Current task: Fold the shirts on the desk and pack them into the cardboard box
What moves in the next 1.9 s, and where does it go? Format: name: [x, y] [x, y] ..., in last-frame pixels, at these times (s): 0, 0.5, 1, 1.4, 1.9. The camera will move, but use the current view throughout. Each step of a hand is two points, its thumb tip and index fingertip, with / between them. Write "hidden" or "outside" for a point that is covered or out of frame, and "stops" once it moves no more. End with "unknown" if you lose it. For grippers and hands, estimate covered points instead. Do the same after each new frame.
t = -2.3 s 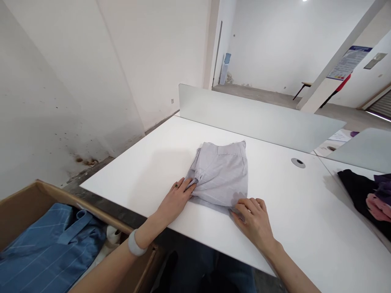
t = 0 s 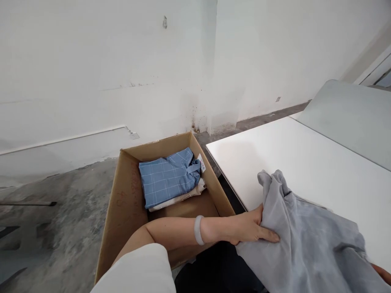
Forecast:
light gray folded garment: [309, 248] [226, 201] [160, 173] [164, 178] [163, 174]
left hand: [294, 252]/[278, 206] [180, 189]/[188, 162] [137, 180]/[126, 161] [149, 213]/[160, 192] [163, 195]/[173, 183]

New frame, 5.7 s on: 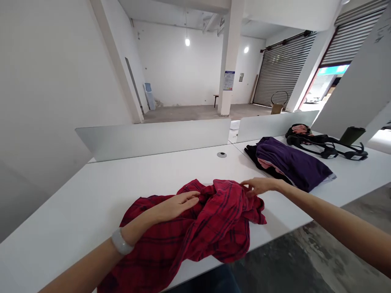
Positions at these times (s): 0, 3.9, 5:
red plaid shirt: [192, 228] hidden [198, 140]

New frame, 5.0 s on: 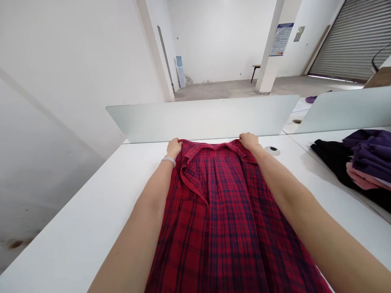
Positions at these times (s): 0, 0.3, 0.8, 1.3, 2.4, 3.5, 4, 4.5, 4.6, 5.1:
red plaid shirt: [229, 220] [229, 217] [228, 207] [229, 215] [230, 239] [217, 217] [224, 217] [223, 223] [223, 226] [222, 233]
left hand: [182, 143]/[182, 143] [187, 147]/[187, 141] [187, 140]/[188, 140] [189, 151]/[188, 146] [174, 281]/[172, 247] [182, 245]/[186, 216] [212, 292]/[216, 258] outside outside outside/[169, 272]
right hand: [240, 139]/[240, 138] [236, 149]/[238, 149] [246, 134]/[244, 134] [248, 148]/[248, 143] [298, 289]/[284, 251] [196, 149]/[194, 147] [206, 151]/[205, 147] [205, 154]/[207, 148] [204, 160]/[207, 148] [213, 226]/[212, 203]

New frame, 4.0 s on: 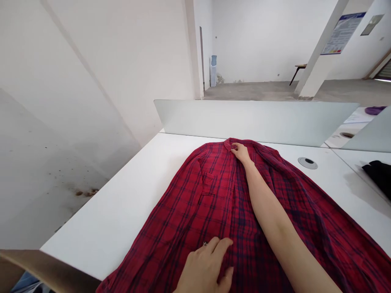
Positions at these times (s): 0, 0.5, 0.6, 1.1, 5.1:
red plaid shirt: [241, 216] [241, 220] [240, 223] [239, 229] [248, 230]
left hand: [225, 274]/[232, 247] outside outside [187, 275]/[189, 244] [255, 137]/[262, 137]
right hand: [232, 150]/[231, 146] [231, 153]/[234, 147] [230, 158]/[234, 147] [232, 220]/[232, 199] unknown

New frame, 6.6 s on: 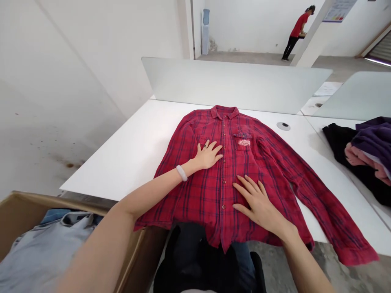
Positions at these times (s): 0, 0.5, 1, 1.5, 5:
left hand: [222, 155]/[222, 147] [221, 159]/[224, 153] [222, 244]/[219, 238] [225, 240]/[225, 241] [232, 142]/[233, 137]
right hand: [236, 203]/[234, 185] [238, 217]/[235, 205] [242, 238]/[234, 237] [235, 243]/[227, 237] [306, 183]/[303, 176]

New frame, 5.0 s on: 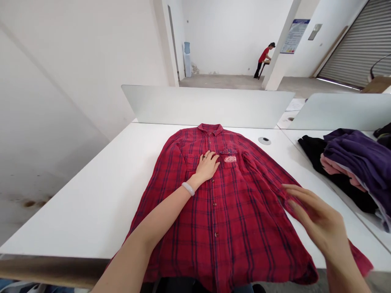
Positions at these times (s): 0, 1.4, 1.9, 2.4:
left hand: [218, 163]/[219, 157] [243, 156]/[241, 147] unknown

